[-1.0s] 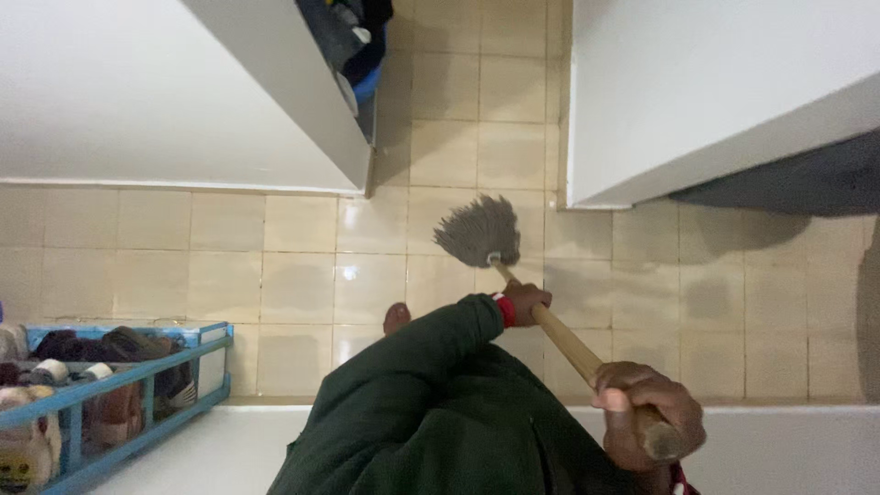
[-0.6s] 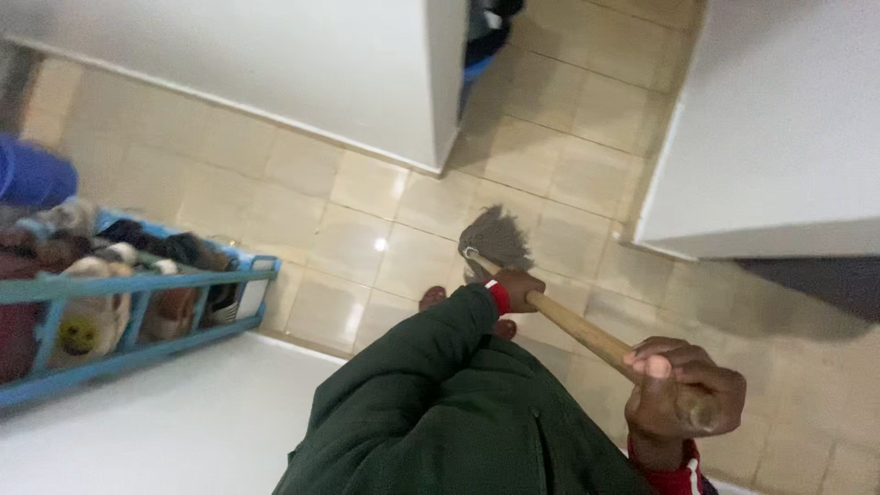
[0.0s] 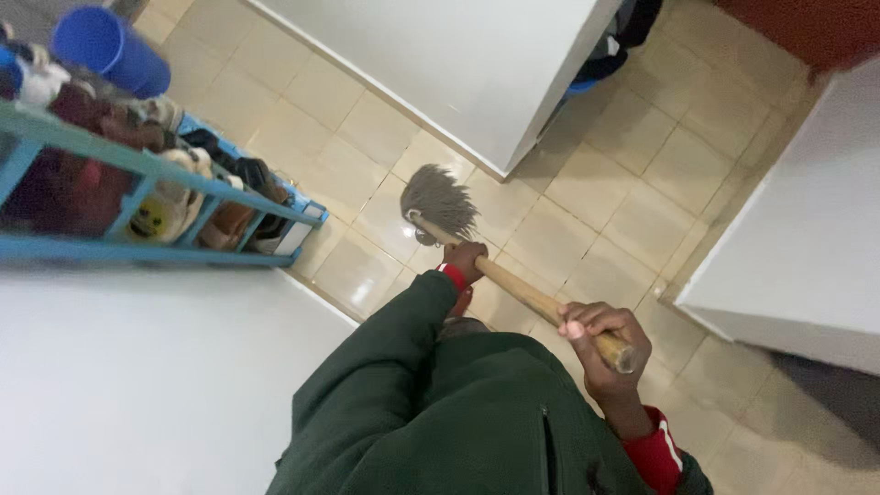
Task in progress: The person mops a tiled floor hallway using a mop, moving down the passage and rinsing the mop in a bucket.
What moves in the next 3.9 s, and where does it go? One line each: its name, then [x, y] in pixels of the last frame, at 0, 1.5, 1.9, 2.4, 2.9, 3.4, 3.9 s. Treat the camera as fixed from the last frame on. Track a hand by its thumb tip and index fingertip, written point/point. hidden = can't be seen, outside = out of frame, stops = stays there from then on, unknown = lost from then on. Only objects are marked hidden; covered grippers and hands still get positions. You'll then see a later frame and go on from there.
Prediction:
grey string mop with wooden handle: [492, 271] [433, 245] [413, 259] [497, 339] [575, 383] [535, 297] [478, 211]
left hand: [488, 268]/[486, 260] [441, 243]/[442, 235] [419, 254]/[418, 245] [482, 322]/[483, 315] [553, 361]/[543, 353] [519, 294]/[517, 287] [474, 224]/[474, 215]
right hand: [575, 324]/[587, 329] [469, 318]/[485, 312] [452, 329]/[459, 320] [585, 395]/[595, 386] [706, 432]/[712, 425] [650, 315]/[656, 311] [558, 245]/[568, 236]

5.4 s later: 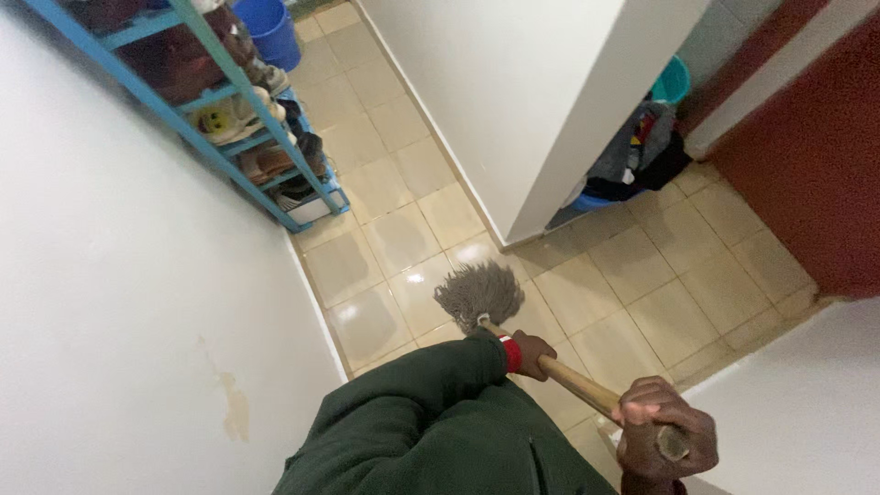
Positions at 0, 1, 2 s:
grey string mop with wooden handle: [553, 367] [393, 323] [507, 461]
left hand: [543, 379]/[544, 372] [409, 321]/[405, 311] [504, 435]/[507, 416]
right hand: [632, 399]/[648, 404] [417, 355]/[427, 358] outside

